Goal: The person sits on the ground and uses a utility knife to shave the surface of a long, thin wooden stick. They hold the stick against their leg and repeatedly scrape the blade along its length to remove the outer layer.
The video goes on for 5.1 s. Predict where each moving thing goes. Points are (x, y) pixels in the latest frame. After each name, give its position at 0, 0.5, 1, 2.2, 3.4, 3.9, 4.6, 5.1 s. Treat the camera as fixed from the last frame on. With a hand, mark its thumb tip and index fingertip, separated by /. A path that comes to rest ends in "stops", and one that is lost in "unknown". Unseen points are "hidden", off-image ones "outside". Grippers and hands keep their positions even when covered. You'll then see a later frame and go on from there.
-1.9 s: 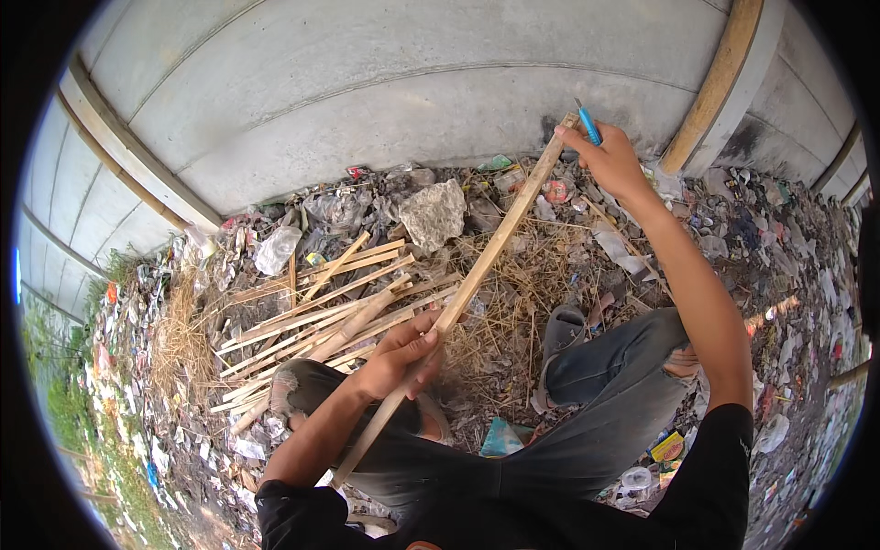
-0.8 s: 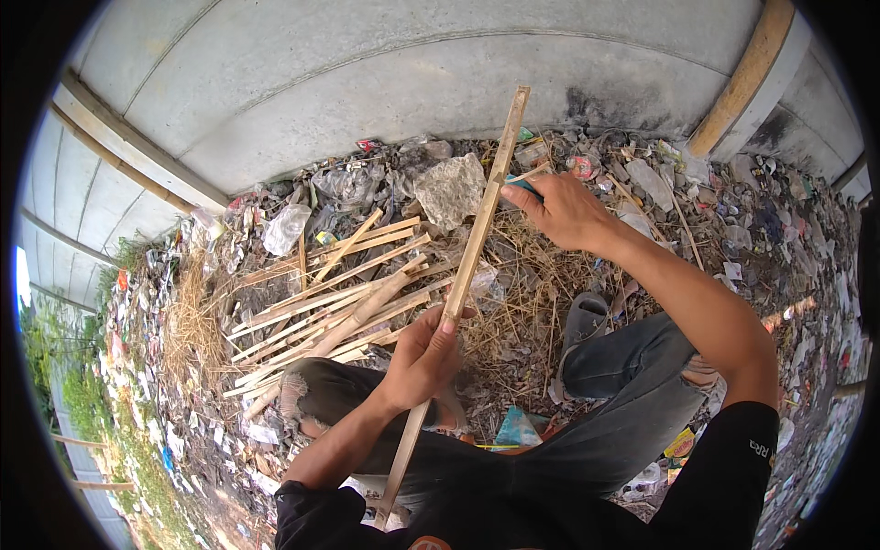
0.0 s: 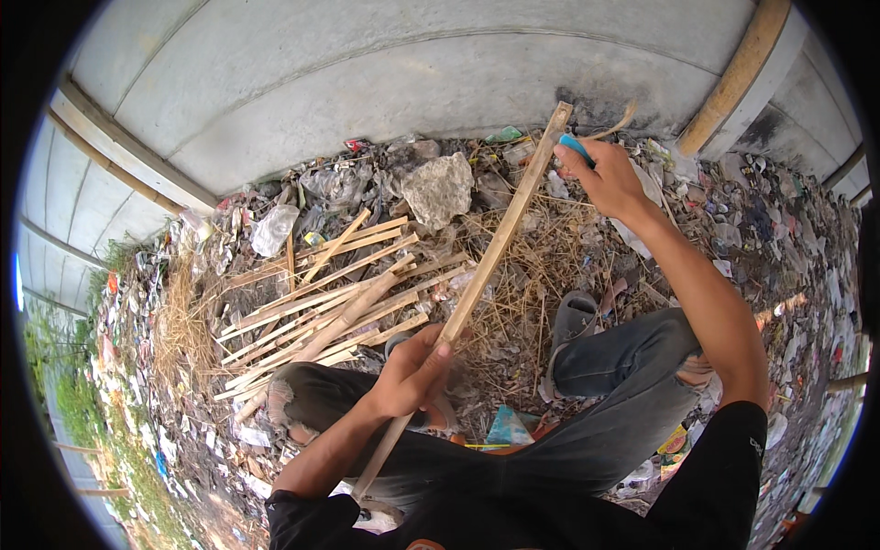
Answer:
long thin wooden stick: (474, 289) (478, 278) (461, 284) (493, 283) (479, 280) (470, 348) (482, 464) (512, 454)
blue utility knife: (575, 148) (579, 134) (534, 178) (593, 141) (570, 153) (547, 235) (544, 454) (554, 422)
left hand: (447, 342)/(467, 335) (449, 338)/(468, 332) (431, 341)/(451, 338) (462, 372)/(463, 327) (443, 365)/(451, 318) (441, 441)/(441, 382) (476, 511)/(467, 469) (499, 512)/(500, 469)
right hand: (557, 149)/(572, 168) (564, 140)/(582, 164) (531, 168)/(548, 179) (569, 141)/(575, 166) (571, 138)/(591, 193) (541, 242)/(565, 278) (523, 464)/(522, 440) (519, 436)/(513, 410)

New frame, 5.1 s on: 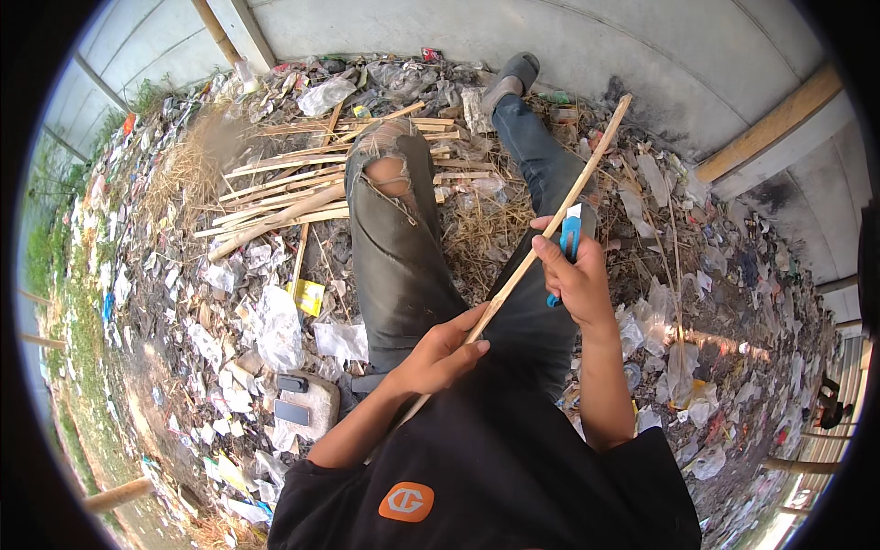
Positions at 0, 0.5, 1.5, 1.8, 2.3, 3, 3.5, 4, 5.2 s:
long thin wooden stick: (521, 269) (538, 270) (429, 264) (425, 265) stops
blue utility knife: (569, 239) (607, 240) (516, 209) (495, 342) (524, 216) (478, 230) (481, 245) (476, 247) (456, 268)
left hand: (488, 344)/(496, 302) (472, 338)/(474, 311) (408, 289)/(409, 274) stops
right hand: (538, 238)/(533, 225) (582, 226)/(570, 221) (500, 213)/(510, 233) (496, 357)/(504, 345) (522, 217)/(526, 241) (476, 224)/(481, 248) (478, 220)/(488, 254) (474, 226)/(484, 258) (450, 245)/(464, 278)

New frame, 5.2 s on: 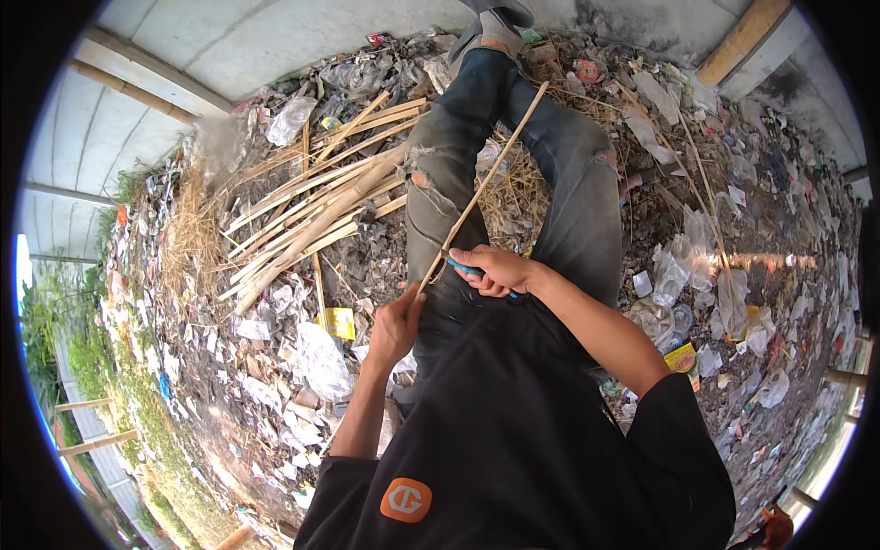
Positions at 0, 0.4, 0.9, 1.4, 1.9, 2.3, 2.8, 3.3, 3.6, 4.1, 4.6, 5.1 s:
blue utility knife: (466, 268) (456, 259) (512, 156) (462, 229) (453, 247) (468, 225) (503, 162) (479, 202) (468, 213) (495, 197) (483, 243) (486, 195)
left hand: (420, 297)/(415, 284) (423, 294)/(417, 272) (420, 302)/(414, 281) (424, 298)/(418, 276) (424, 294)/(419, 275) (429, 297)/(420, 274) (422, 302)/(414, 278) (424, 295)/(417, 272) (426, 289)/(419, 270) stops
right hand: (453, 246)/(478, 276) (451, 283)/(459, 274) (507, 162)/(521, 183) (462, 226)/(481, 246) (455, 232)/(476, 263) (449, 249)/(472, 250) (500, 165)/(518, 185) (480, 195)/(494, 225) (466, 209)/(482, 239) (473, 195)/(490, 222) (474, 272)/(484, 268) (488, 184)/(503, 206)

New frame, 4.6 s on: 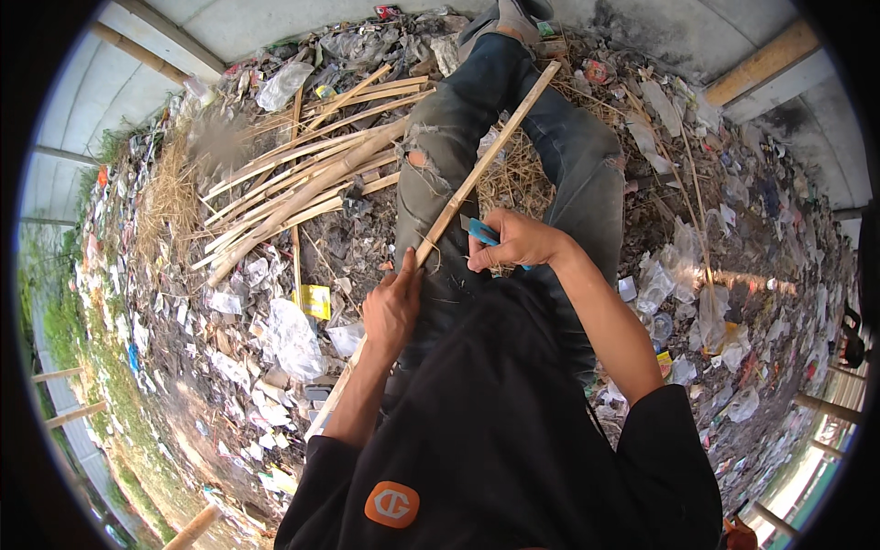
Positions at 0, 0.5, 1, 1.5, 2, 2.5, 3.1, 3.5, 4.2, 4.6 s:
long thin wooden stick: (425, 247) (426, 246) (425, 244) (432, 238) (418, 247) (417, 245) (417, 249) (359, 344) (402, 285) (419, 250)
blue utility knife: (481, 232) (485, 183) (475, 217) (496, 182) (491, 188) (473, 225) (441, 248) (464, 205) (468, 224) (437, 248)
left hand: (419, 276)/(412, 250) (418, 275)/(410, 251) (418, 274)/(412, 250) (418, 275)/(410, 251) (397, 294)/(388, 269) (416, 267)/(403, 244) (416, 272)/(405, 248) (351, 373)/(341, 351) (398, 290)/(398, 304) (418, 253)/(414, 262)
right hand: (470, 263)/(480, 259) (490, 172)/(501, 196) (467, 195)/(483, 234) (473, 186)/(491, 207) (469, 192)/(480, 206) (450, 214)/(464, 229) (434, 249)/(461, 252) (456, 205)/(477, 216) (457, 228)/(481, 239) (429, 252)/(452, 263)

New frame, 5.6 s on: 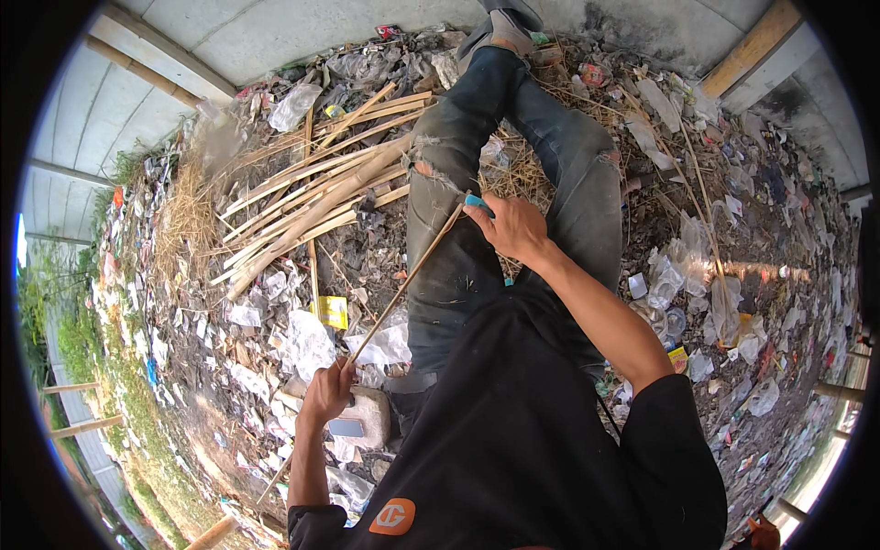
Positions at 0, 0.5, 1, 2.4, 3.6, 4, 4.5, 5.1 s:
long thin wooden stick: (362, 346) (370, 337) (379, 321) (422, 225) (440, 243) (391, 279) (400, 275) (406, 272)
blue utility knife: (476, 203) (491, 214) (528, 169) (504, 224) (515, 181) (505, 175) (480, 197) (490, 186)
left hand: (348, 365)/(349, 373) (352, 361)/(352, 367) (362, 345)/(362, 352) (447, 253)/(437, 253) (424, 277)/(419, 266) (382, 301)/(372, 301) (388, 298)/(380, 297) (394, 294)/(389, 291)
right hand: (467, 207)/(489, 210) (482, 216)/(496, 218) (530, 179)/(544, 174) (499, 232)/(504, 217) (487, 180)/(492, 185) (506, 178)/(513, 187) (484, 193)/(497, 203) (480, 192)/(493, 205)

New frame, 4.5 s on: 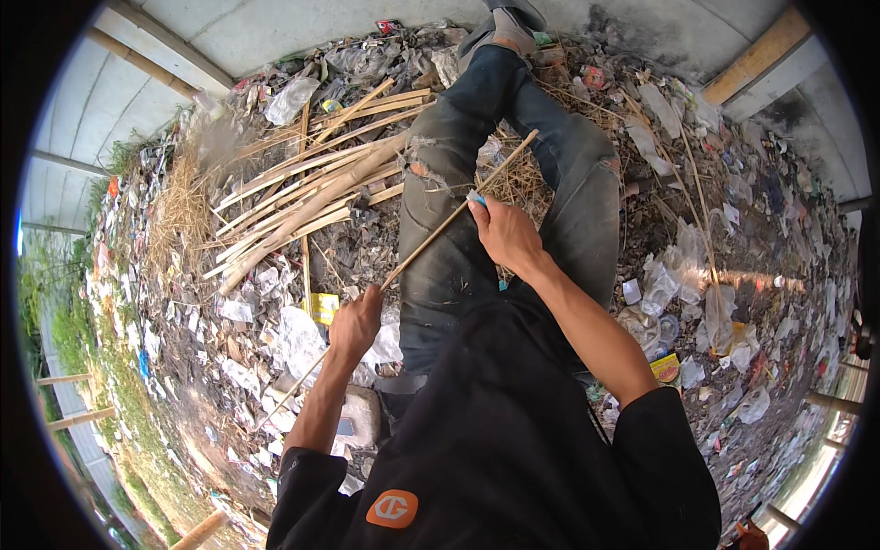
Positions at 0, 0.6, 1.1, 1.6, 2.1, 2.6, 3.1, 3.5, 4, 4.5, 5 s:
long thin wooden stick: (393, 275) (399, 273) (404, 272) (419, 255) stops
blue utility knife: (476, 199) (487, 188) (477, 205) (482, 204) (521, 172) (462, 216) (477, 199) (464, 247) (448, 229) (475, 211) (500, 198)
left hand: (380, 298)/(372, 297) (387, 295)/(381, 291) (402, 282)/(394, 282) (416, 269)/(408, 270) (421, 265)/(412, 265) stops
right hand: (480, 195)/(493, 205) (476, 194)/(489, 207) (465, 212)/(477, 224) (474, 209)/(484, 217) (516, 177)/(522, 193) (470, 208)/(481, 223) (466, 206)/(473, 225) (454, 222)/(471, 253) (440, 233)/(461, 238) (455, 224)/(466, 236) (486, 203)/(506, 213)

